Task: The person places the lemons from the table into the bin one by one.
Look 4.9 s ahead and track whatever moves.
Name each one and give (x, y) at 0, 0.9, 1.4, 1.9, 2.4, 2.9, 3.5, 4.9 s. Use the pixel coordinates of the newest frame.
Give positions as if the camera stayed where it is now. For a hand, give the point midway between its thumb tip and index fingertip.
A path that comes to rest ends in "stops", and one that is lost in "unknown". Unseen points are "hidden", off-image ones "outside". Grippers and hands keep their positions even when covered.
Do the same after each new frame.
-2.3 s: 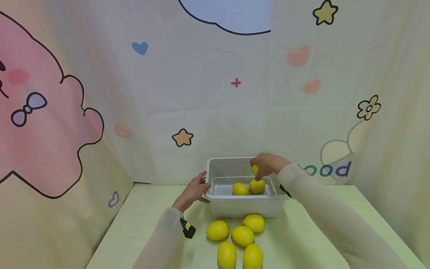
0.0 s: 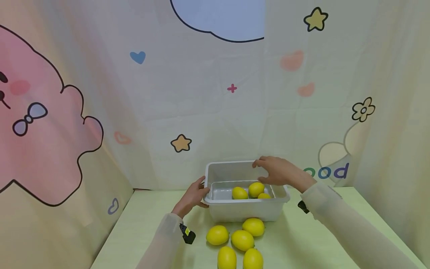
right hand: (255, 172) (255, 192) (252, 208) (249, 225) (247, 242) (242, 256) (242, 264) (243, 266)

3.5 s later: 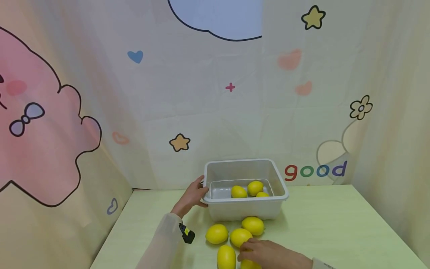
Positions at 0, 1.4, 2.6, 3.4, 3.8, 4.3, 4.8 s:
yellow lemon: (251, 262) (251, 264) (255, 218) (259, 194) (255, 183) (251, 171) (250, 169)
right hand: (241, 262) (242, 264) (250, 217) (253, 193) (249, 183) (248, 172) (248, 170)

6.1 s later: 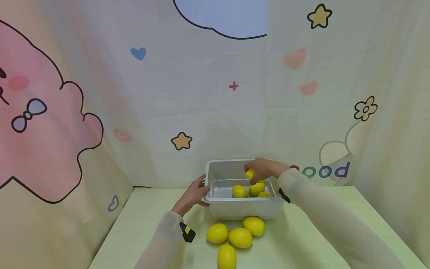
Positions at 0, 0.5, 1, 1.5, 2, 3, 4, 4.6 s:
yellow lemon: (251, 174) (249, 196) stops
right hand: (248, 176) (248, 180) (246, 177) (248, 175) (254, 172) (276, 170) (280, 176) (280, 177)

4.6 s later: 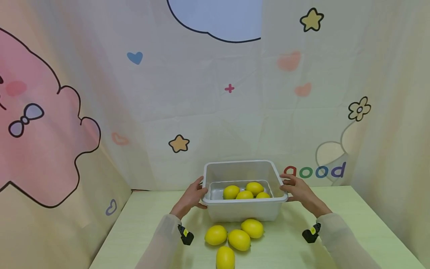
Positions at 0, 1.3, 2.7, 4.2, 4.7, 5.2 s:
left hand: (210, 179) (208, 180) (225, 206) (241, 246) (240, 253) (240, 256)

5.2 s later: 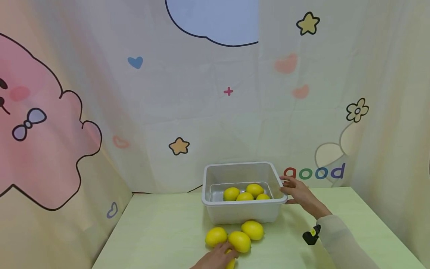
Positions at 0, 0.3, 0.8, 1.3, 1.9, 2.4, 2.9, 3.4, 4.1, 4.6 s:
yellow lemon: (228, 261) (227, 261) (227, 261) (226, 253) (222, 236) (219, 218) (216, 201) (216, 189) (218, 176) (219, 172)
left hand: (240, 258) (240, 259) (239, 261) (235, 252) (232, 234) (227, 218) (226, 201) (226, 190) (227, 176) (227, 173)

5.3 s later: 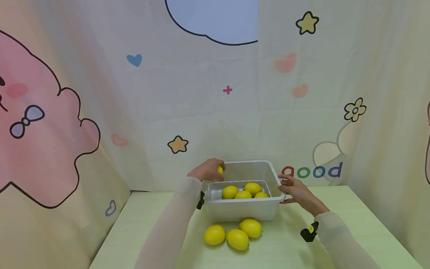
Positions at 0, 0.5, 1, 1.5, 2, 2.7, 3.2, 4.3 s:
yellow lemon: (218, 170) (219, 172) (219, 197) stops
left hand: (226, 173) (227, 175) (226, 176) (226, 173) (223, 174) (227, 178) (230, 187) (228, 212)

